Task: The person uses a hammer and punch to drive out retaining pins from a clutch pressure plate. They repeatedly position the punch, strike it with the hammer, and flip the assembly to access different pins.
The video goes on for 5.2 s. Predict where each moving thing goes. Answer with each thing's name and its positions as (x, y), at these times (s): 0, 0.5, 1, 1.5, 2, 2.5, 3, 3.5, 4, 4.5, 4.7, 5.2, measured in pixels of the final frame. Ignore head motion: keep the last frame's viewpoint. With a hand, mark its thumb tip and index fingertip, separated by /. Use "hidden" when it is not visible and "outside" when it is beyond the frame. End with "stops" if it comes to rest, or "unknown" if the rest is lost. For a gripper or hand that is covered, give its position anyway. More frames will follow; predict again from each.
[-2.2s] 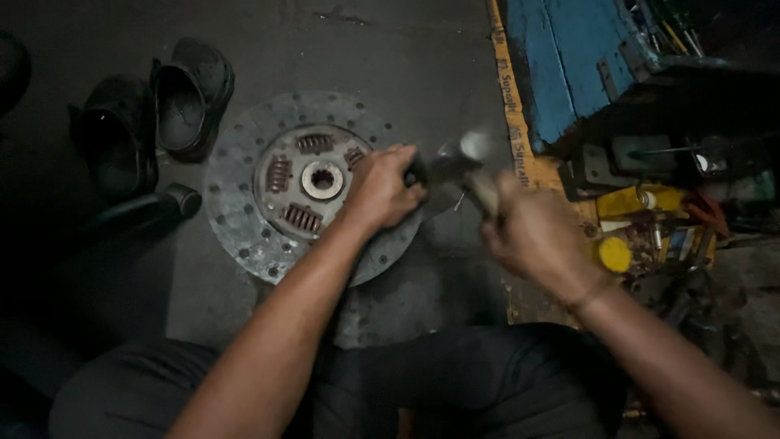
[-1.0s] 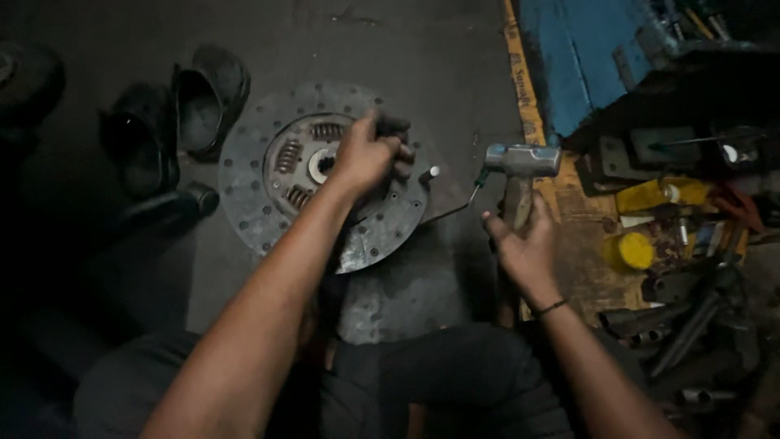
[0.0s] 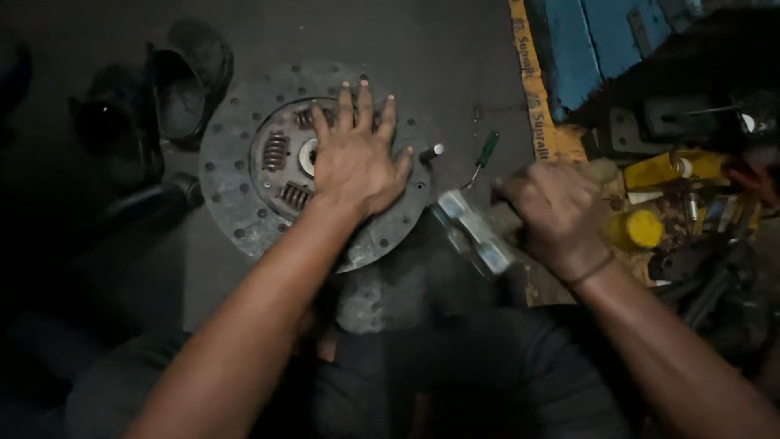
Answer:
hammer with wooden handle: (508, 219) (501, 175) (544, 128) (520, 125) (513, 186) (479, 177) (482, 164) (497, 139) (501, 139) (481, 235) (477, 254) (477, 254)
left hand: (411, 150)/(390, 92) (412, 155)/(394, 97) (415, 156)/(400, 100) (416, 160)/(403, 104) (416, 162)/(403, 105) (415, 163)/(401, 104) (416, 167)/(405, 108) (420, 164)/(409, 108) (419, 167)/(407, 108) (422, 187)/(407, 109) stops
right hand: (498, 183)/(509, 177) (505, 174)/(512, 166) (505, 153)/(532, 104) (515, 161)/(543, 121) (497, 212)/(518, 173) (487, 185)/(499, 175) (477, 189)/(485, 149) (486, 166)/(505, 128) (491, 159)/(508, 125) (472, 201)/(499, 185) (471, 138)/(484, 126) (442, 139)/(445, 132)

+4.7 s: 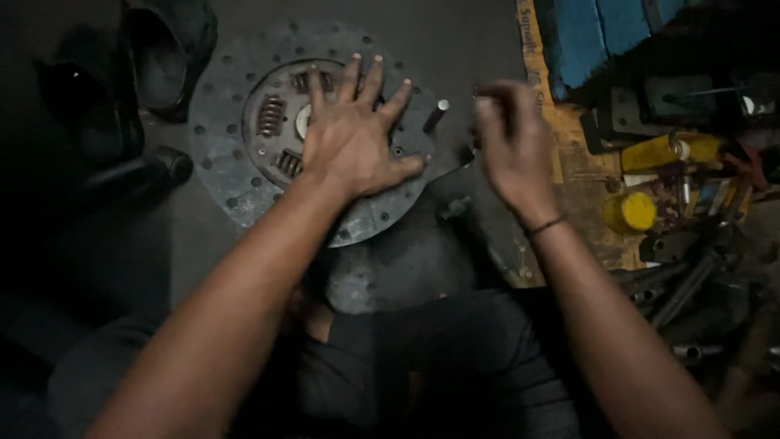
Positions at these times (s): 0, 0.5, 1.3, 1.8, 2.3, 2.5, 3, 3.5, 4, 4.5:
steel punch: (435, 116) (440, 119) (450, 112) (453, 113) hidden hidden hidden hidden hidden (450, 125)
left hand: (417, 166)/(405, 82) (420, 169)/(408, 83) (425, 168)/(410, 81) (429, 165)/(414, 81) (428, 186)/(412, 83) (440, 191)/(413, 88) (434, 195)/(413, 92) (435, 198)/(416, 93) stops
right hand: (473, 114)/(486, 102) (442, 115)/(446, 108) (457, 109)/(453, 98) (457, 107)/(450, 97) (445, 45)/(441, 81) (447, 37)/(462, 80) (465, 52)/(461, 95) (454, 75)/(460, 109) (455, 73)/(441, 85) (471, 168)/(460, 132)

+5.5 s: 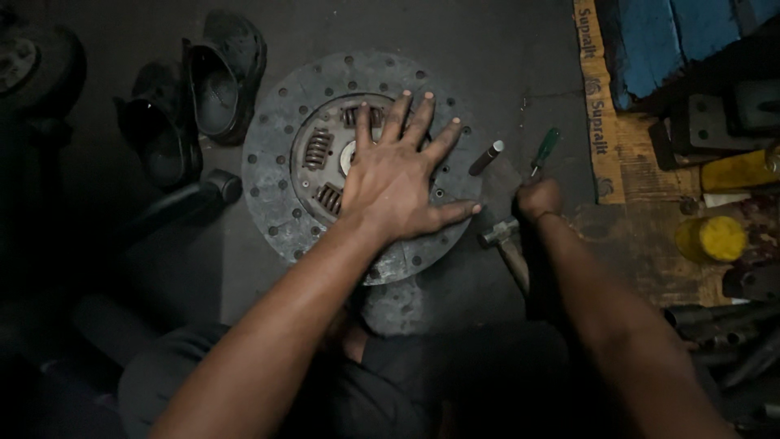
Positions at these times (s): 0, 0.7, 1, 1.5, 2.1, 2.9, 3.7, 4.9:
steel punch: (486, 157) (486, 157) (486, 157) (486, 157) (479, 146) (483, 139) (479, 149) (480, 136)
green-handled screwdriver: (544, 154) (675, 117) (557, 194) (519, 213) (518, 207) (508, 204) (493, 199) (499, 179)
left hand: (475, 214)/(455, 122) (476, 199)/(459, 113) (476, 197)/(459, 111) (461, 175)/(453, 109) (487, 153)/(475, 125) (487, 142)/(475, 121) (494, 142)/(468, 114) (480, 141)/(471, 123)
right hand: (514, 179)/(523, 181) (762, 71)/(735, 70) (550, 183)/(557, 200) (533, 222)/(553, 210) (523, 222)/(544, 205) (514, 214)/(538, 210) (492, 215)/(518, 209) (505, 187)/(527, 185)

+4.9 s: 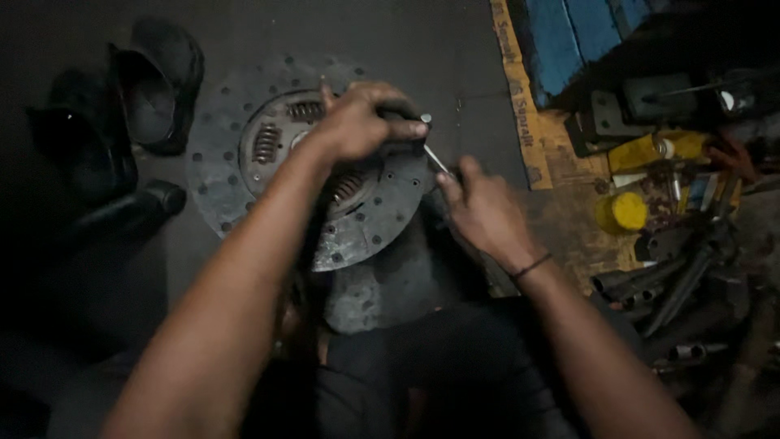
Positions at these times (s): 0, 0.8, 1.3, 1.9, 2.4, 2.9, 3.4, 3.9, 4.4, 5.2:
round clutch disc with springs: (307, 161) (309, 159) (295, 167) (255, 161) (245, 187) (233, 233) (254, 244) (247, 241) (244, 242) (234, 247)
hammer with wooden handle: (463, 241) (463, 241) (463, 241) (463, 241) (463, 241) (457, 233) (463, 232) (540, 162) (353, 255) (338, 182)
steel punch: (422, 127) (414, 123) (343, 117) (225, 52) (172, 106) (179, 183) (208, 196) (194, 195) (195, 211) (175, 222)
green-handled screwdriver: (442, 168) (414, 266) stops
square rusty metal block: (434, 176) (434, 176) (434, 176) (360, 171) (365, 172) (355, 173) stops
left hand: (423, 136)/(414, 120) (418, 137)/(408, 128) (359, 126)/(352, 126) (228, 38)/(262, 68) (162, 79)/(217, 116) (168, 160)/(198, 185) (203, 183)/(217, 192) (193, 199)/(191, 177) (209, 234)/(178, 191) (200, 243)/(165, 232)
right hand: (450, 178)/(468, 176) (421, 213)/(430, 201) (367, 193)/(364, 200) (389, 191)/(399, 197) (411, 191)/(409, 196) (429, 230)/(457, 215) (450, 232)/(466, 234) (537, 160)/(547, 144) (326, 236)/(330, 235) (344, 133)/(330, 150)

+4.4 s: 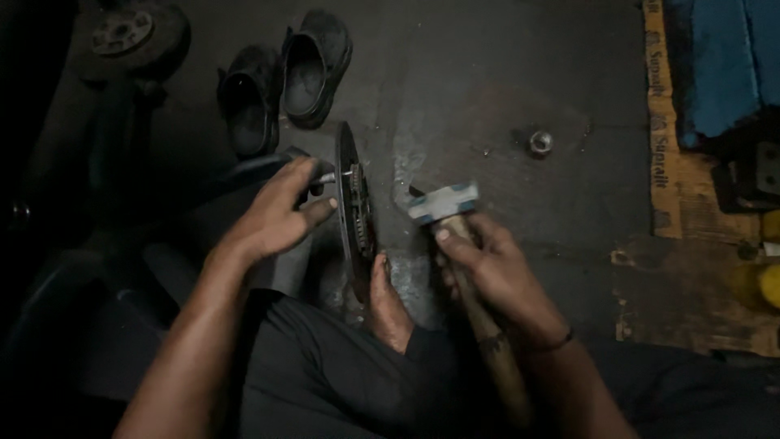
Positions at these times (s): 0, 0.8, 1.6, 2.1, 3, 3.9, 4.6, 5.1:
round clutch disc with springs: (355, 217) (347, 218) (349, 227) (323, 221) (289, 198) (396, 230) (515, 244) (521, 244)
hammer with wooden handle: (463, 250) (468, 177) (395, 242) (449, 269) (474, 304) hidden hidden hidden
steel punch: (327, 178) (312, 183) (329, 179) (277, 174) (207, 105) (221, 161) (380, 189) (385, 189)
left hand: (330, 202)/(313, 159) (322, 207)/(297, 191) (345, 208)/(314, 173) (303, 201)/(292, 177) (236, 174)/(234, 137) (256, 197)/(279, 174) (376, 172)/(421, 175) (386, 174)/(422, 184)
right hand: (441, 226)/(441, 227) (484, 132)/(464, 146) (380, 206)/(372, 208) (444, 277)/(448, 260) (386, 274)/(390, 249) (535, 244)/(509, 227) (651, 247)/(612, 230) (652, 249)/(613, 231)

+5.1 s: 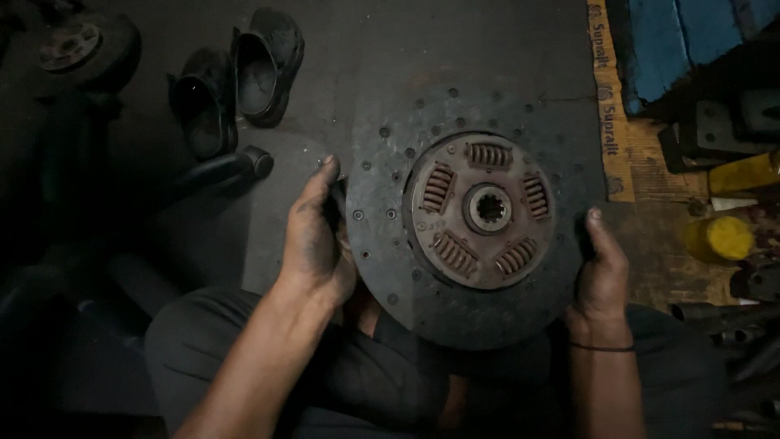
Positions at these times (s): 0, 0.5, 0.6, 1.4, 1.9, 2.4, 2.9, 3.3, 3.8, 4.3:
round clutch disc with springs: (470, 217) (473, 214) (472, 213) (566, 163) (400, 183) (365, 215) (357, 212) (357, 214) (357, 210) (362, 207)
steel punch: (329, 174) (333, 175) (332, 176) (351, 175) hidden hidden hidden hidden hidden hidden
left hand: (328, 160)/(365, 167) (332, 157)/(369, 161) (331, 163)/(367, 165) (332, 139)/(350, 146) (281, 180)/(333, 178) (267, 218)/(285, 208) (253, 194)/(274, 189) (249, 194)/(274, 196) (244, 190)/(273, 181) (248, 185)/(279, 179)
right hand: (596, 211)/(563, 198) (603, 211)/(569, 198) (603, 211)/(568, 199) (692, 242)/(716, 212) (373, 279)/(367, 230) (335, 330)/(323, 305) (494, 208)/(508, 202) (489, 211)/(511, 197) (475, 195)/(479, 167) (451, 183)/(438, 161)

